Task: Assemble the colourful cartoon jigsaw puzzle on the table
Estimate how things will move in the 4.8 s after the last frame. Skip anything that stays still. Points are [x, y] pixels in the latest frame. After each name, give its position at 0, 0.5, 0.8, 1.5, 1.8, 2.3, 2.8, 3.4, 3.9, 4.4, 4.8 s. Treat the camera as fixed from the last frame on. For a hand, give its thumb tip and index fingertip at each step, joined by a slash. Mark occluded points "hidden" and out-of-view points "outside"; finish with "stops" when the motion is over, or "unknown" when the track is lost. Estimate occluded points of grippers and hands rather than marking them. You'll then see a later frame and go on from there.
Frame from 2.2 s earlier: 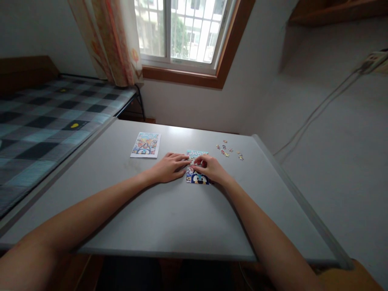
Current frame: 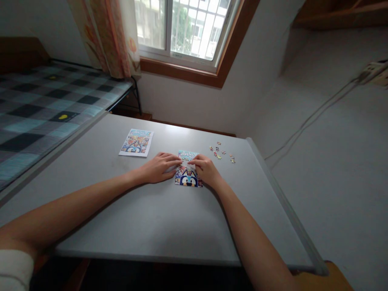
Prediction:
right hand: [197, 165]/[186, 165] [189, 167]/[181, 170] [189, 165]/[182, 167] [223, 154]/[216, 153] [220, 155]/[213, 155] [245, 157]/[241, 151] [224, 156]/[219, 152] [219, 157]/[215, 155] [219, 158]/[215, 154] [244, 162]/[245, 156] [244, 162]/[241, 157]

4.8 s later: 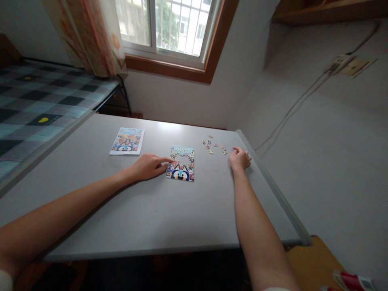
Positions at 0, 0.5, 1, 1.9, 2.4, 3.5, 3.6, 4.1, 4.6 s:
right hand: [236, 153]/[232, 149] [228, 152]/[229, 149] [223, 152]/[223, 148] [221, 151]/[226, 146] [220, 151]/[223, 147] stops

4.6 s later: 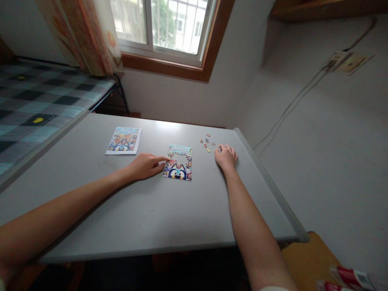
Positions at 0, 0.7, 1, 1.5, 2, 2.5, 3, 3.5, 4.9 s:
orange and tan jigsaw piece: [208, 135] [208, 135] [208, 135] [208, 135] [211, 138] [211, 140] [199, 141] [184, 158] [182, 158]
right hand: [217, 149]/[220, 145] [217, 150]/[220, 145] [217, 149]/[220, 146] [204, 141]/[209, 132] [210, 139]/[209, 140] [211, 141]/[213, 141] [199, 140]/[200, 140] [184, 160]/[182, 161] [183, 161]/[181, 160]

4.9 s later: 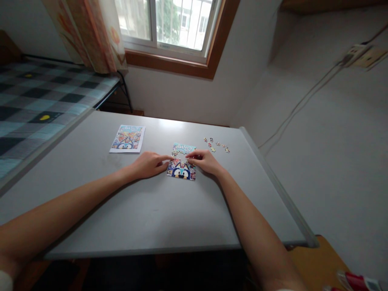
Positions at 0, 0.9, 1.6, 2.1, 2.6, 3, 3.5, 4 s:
orange and tan jigsaw piece: [187, 157] [189, 155] [187, 154] [185, 155] [185, 155] [185, 155] [185, 155] [197, 147]
right hand: [188, 160]/[186, 159] [188, 157]/[188, 156] [188, 155]/[186, 154] [188, 157]/[185, 156] [187, 155]/[184, 155] [188, 155]/[184, 155] [188, 156]/[184, 155] [199, 147]/[197, 146]

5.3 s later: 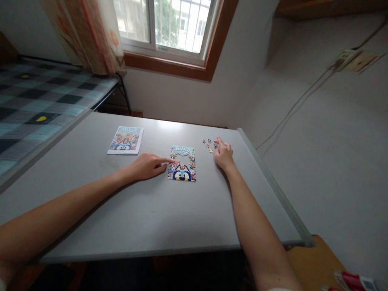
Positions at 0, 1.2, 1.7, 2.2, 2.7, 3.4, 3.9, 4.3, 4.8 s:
dark blue patterned jigsaw piece: [209, 141] [212, 146] [212, 148] [211, 145] [192, 149] [181, 160] stops
right hand: [218, 150]/[216, 136] [213, 148]/[210, 146] [212, 148]/[212, 148] [210, 145]/[210, 144] [193, 148]/[191, 148] [185, 160]/[180, 160] [185, 161]/[181, 163] stops

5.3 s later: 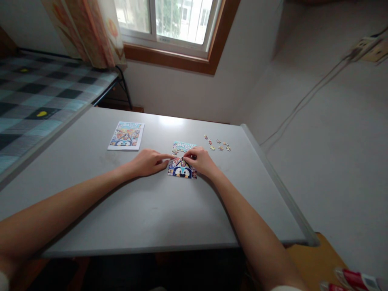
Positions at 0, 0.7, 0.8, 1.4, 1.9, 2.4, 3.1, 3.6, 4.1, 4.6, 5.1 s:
dark blue patterned jigsaw piece: [182, 158] [182, 158] [182, 158] [181, 158] [185, 152] [188, 151] [187, 153] [182, 157] [181, 158] [184, 154] [183, 157]
right hand: [185, 158]/[183, 160] [185, 159]/[182, 160] [184, 159]/[182, 160] [182, 159]/[182, 160] [186, 153]/[184, 155] [189, 151]/[187, 153] [188, 154]/[185, 156] [182, 158]/[181, 159] [182, 159]/[182, 159] [187, 155]/[182, 156] [185, 158]/[182, 158]

